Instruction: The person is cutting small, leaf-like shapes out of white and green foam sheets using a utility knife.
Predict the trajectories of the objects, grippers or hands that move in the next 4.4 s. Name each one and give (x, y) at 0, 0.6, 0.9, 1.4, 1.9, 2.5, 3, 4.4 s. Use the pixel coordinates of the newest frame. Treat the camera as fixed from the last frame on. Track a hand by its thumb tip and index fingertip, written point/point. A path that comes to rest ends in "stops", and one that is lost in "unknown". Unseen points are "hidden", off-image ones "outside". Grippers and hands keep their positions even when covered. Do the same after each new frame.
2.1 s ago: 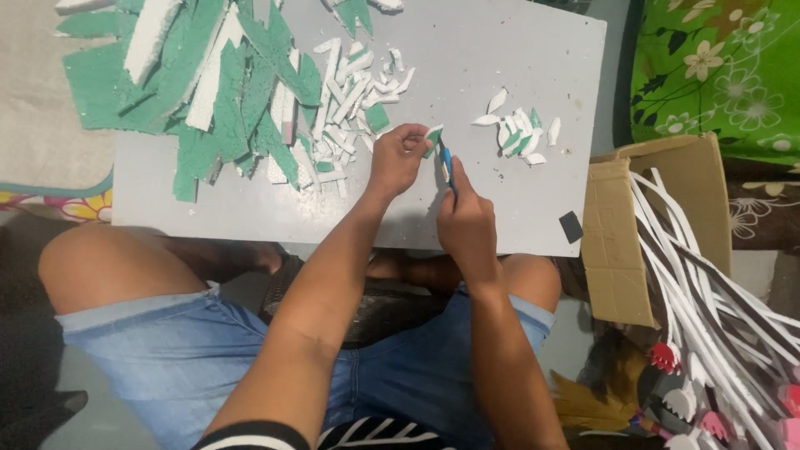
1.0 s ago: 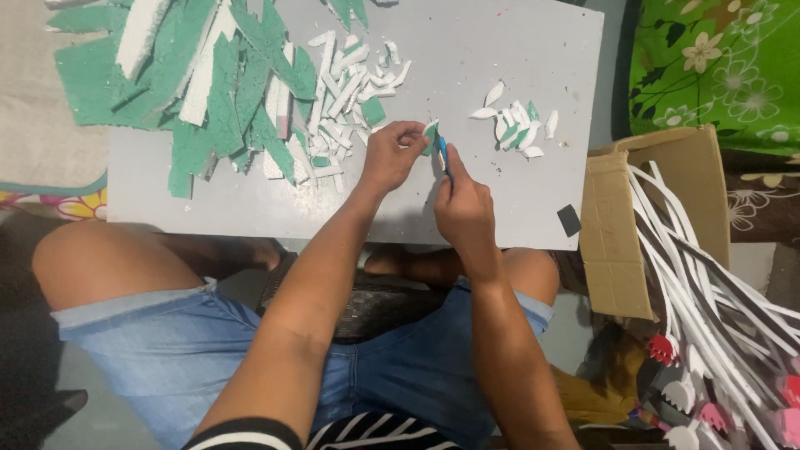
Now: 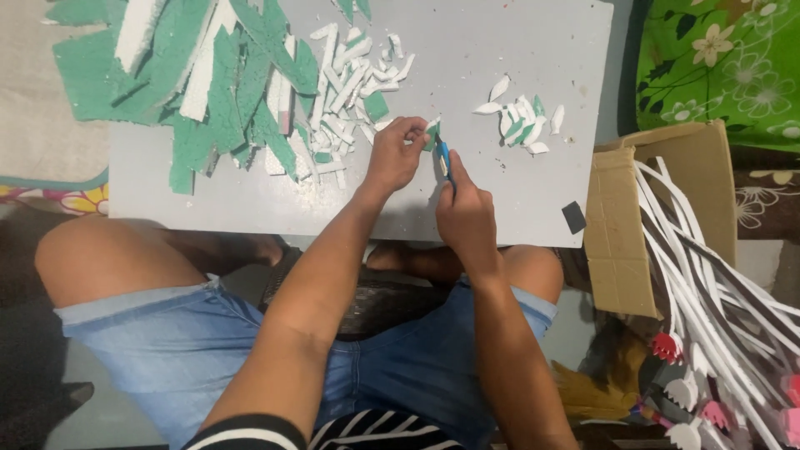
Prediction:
blue thread snips: (445, 160) (442, 162) (441, 161) (440, 166) (437, 164) (457, 175) (447, 175) (444, 175)
right hand: (452, 193)/(451, 159) (443, 187)/(447, 155) (445, 187)/(448, 155) (446, 195)/(449, 163) (443, 196)/(446, 161) (461, 197)/(468, 171) (452, 194)/(454, 170) (447, 197)/(453, 170)

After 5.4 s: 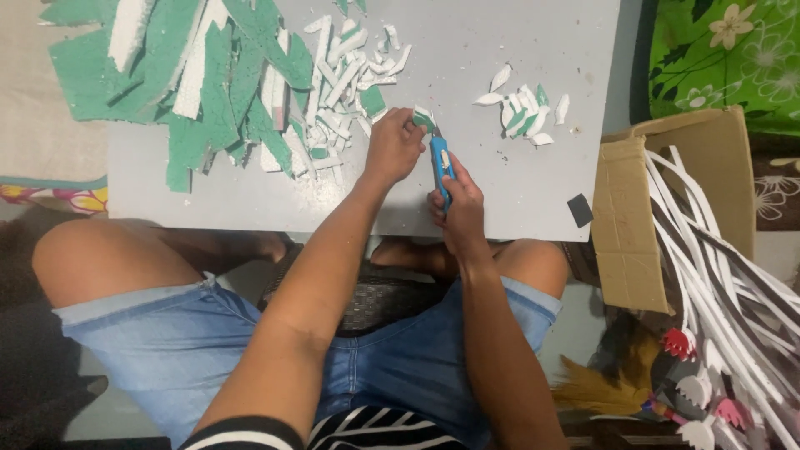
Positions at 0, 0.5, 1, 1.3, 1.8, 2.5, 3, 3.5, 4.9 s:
blue thread snips: (441, 159) (440, 160) (444, 169) (444, 164) (450, 161) (443, 162) (444, 163) (447, 166) (466, 179)
thin white foam sliver: hidden hidden hidden hidden (424, 116) (425, 100) stops
left hand: (419, 126)/(421, 124) (418, 130)/(421, 129) (418, 130)/(421, 128) (418, 131)/(421, 130) (418, 130)/(419, 129) (414, 133)/(404, 102) (416, 133)/(415, 121) (414, 133)/(418, 127) (411, 132)/(419, 109)
right hand: (446, 177)/(447, 154) (444, 178)/(448, 154) (450, 188)/(450, 162) (448, 181)/(447, 156) (459, 178)/(455, 155) (442, 196)/(453, 155) (446, 184)/(452, 154) (449, 182)/(452, 155) (470, 193)/(474, 167)

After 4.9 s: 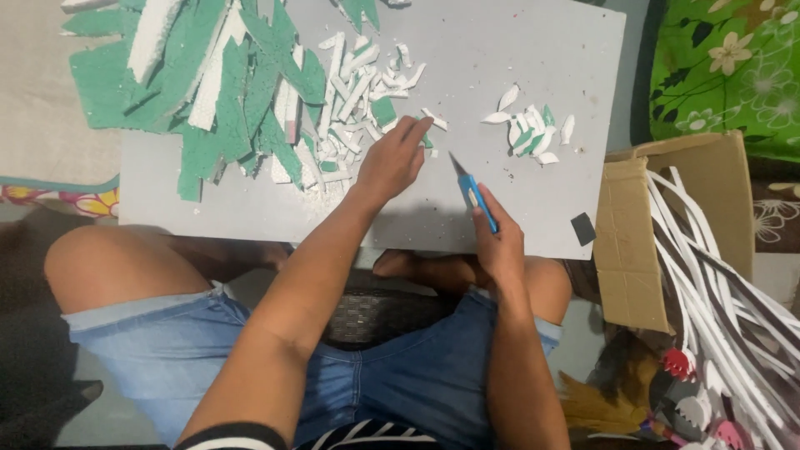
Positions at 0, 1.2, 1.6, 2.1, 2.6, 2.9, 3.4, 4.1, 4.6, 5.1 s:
blue thread snips: (472, 195) (455, 185) (445, 174) (441, 166) (448, 185) (475, 155) (468, 143) (536, 145) (512, 144) (440, 112)
thin white foam sliver: (435, 119) (435, 119) (435, 119) (435, 119) (435, 119) (435, 119) (435, 119) (435, 119) (435, 119) (406, 128)
left hand: (420, 147)/(429, 125) (426, 144)/(430, 135) (426, 145)/(430, 136) (425, 145)/(430, 137) (425, 148)/(420, 138) (422, 147)/(419, 134) (419, 141)/(413, 126) (442, 144)/(447, 126) (332, 77)/(329, 77) (304, 77)/(288, 51)
right hand: (477, 208)/(481, 183) (456, 218)/(463, 180) (450, 208)/(453, 170) (448, 198)/(450, 161) (450, 216)/(457, 180) (470, 181)/(466, 167) (455, 162)/(460, 149) (505, 144)/(524, 142) (486, 150)/(488, 156) (419, 127)/(439, 118)

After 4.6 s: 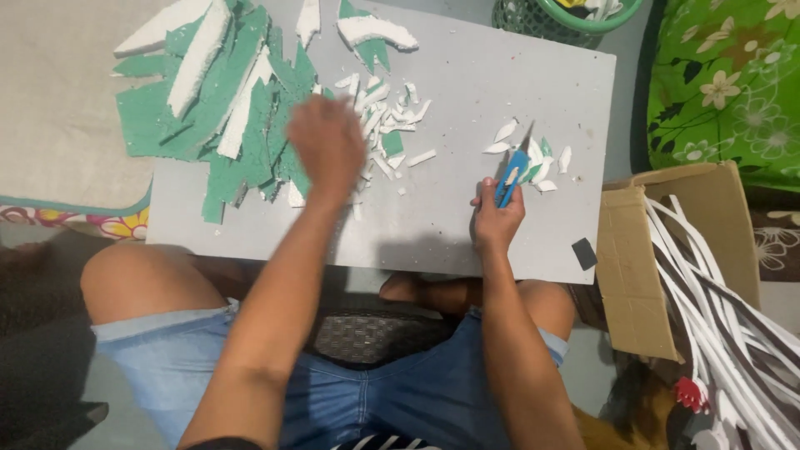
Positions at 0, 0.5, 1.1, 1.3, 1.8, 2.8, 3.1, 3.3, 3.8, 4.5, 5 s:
blue thread snips: (514, 172) (446, 143) (425, 96) (467, 123) (452, 196) (446, 198) (446, 198) (443, 189) (441, 192) (455, 199) (479, 187)
thin white foam sliver: (421, 157) (415, 157) (405, 150) (402, 147) (402, 147) (402, 147) (402, 147) (402, 147) (402, 147) (402, 147) hidden
long green foam strip: hidden (327, 106) (371, 147) (418, 175) (435, 164) (431, 163) (431, 163) (429, 165) (430, 168) stops
white leaf-shaped foam tip: hidden hidden hidden hidden hidden hidden hidden hidden hidden (466, 177) (489, 179)
left hand: (348, 112)/(345, 112) (323, 112)/(309, 90) (377, 175)/(360, 150) (408, 197)/(403, 177) (416, 181)/(418, 164) (413, 184)/(430, 164) (413, 184)/(429, 165) (413, 184)/(430, 166) (414, 185)/(429, 167) (416, 181)/(407, 163) (424, 174)/(419, 148)
right hand: (489, 178)/(491, 183) (426, 156)/(445, 148) (403, 111)/(402, 116) (444, 135)/(445, 149) (452, 223)/(460, 195) (448, 221)/(453, 195) (449, 224)/(454, 196) (450, 214)/(452, 188) (440, 216)/(445, 187) (458, 216)/(449, 206) (476, 204)/(473, 190)

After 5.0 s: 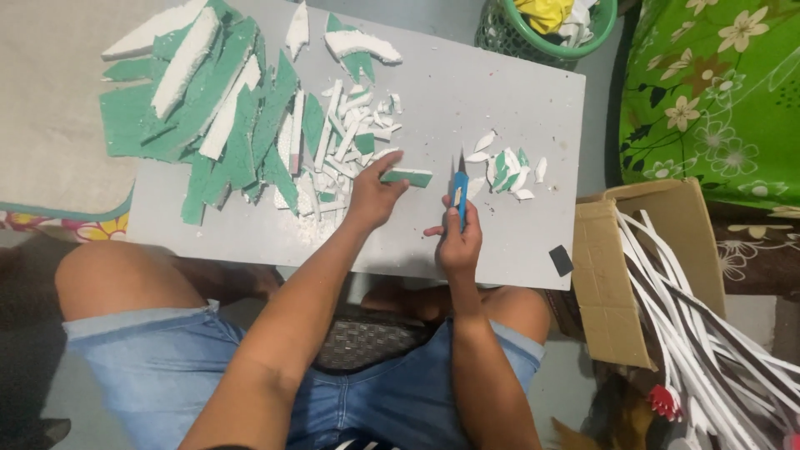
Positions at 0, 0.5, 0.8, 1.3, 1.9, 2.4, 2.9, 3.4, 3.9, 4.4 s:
blue thread snips: (459, 194) (433, 209) (422, 209) (421, 204) (420, 196) (422, 203) (425, 198) stops
left hand: (406, 181)/(401, 156) (400, 176)/(393, 159) (401, 179)/(396, 164) (402, 174)/(402, 167) (403, 174)/(403, 168) (408, 178)/(404, 170) (406, 176)/(402, 172) (410, 179)/(403, 173) stops
right hand: (456, 211)/(453, 197) (433, 226)/(439, 201) (425, 230)/(428, 204) (428, 227)/(429, 201) (430, 217)/(429, 195) (433, 224)/(432, 203) (435, 219)/(434, 198) (436, 210)/(435, 194) (442, 216)/(439, 196) (444, 212)/(440, 197)

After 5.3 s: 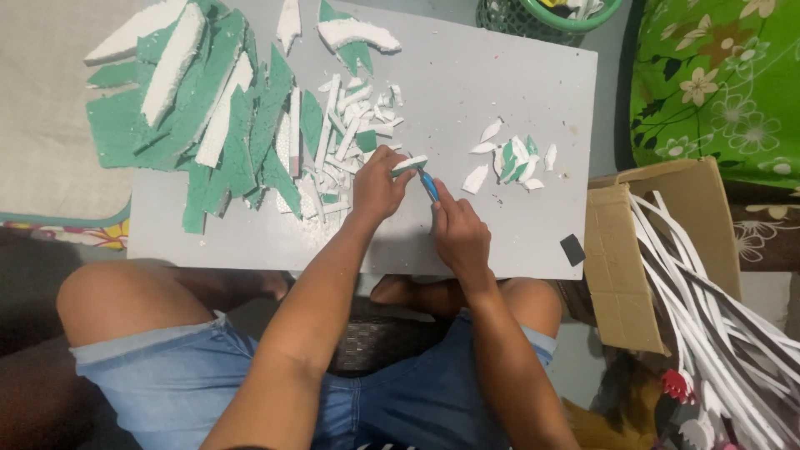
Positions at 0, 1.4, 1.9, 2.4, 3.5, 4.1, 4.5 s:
blue thread snips: (429, 186) (451, 200) (444, 201) (440, 205) (436, 197) (434, 207) (436, 205)
right hand: (439, 204)/(438, 182) (450, 219)/(459, 193) (444, 221)/(452, 194) (443, 222)/(446, 194) (441, 211)/(440, 188) (440, 219)/(438, 194) (442, 220)/(441, 194)

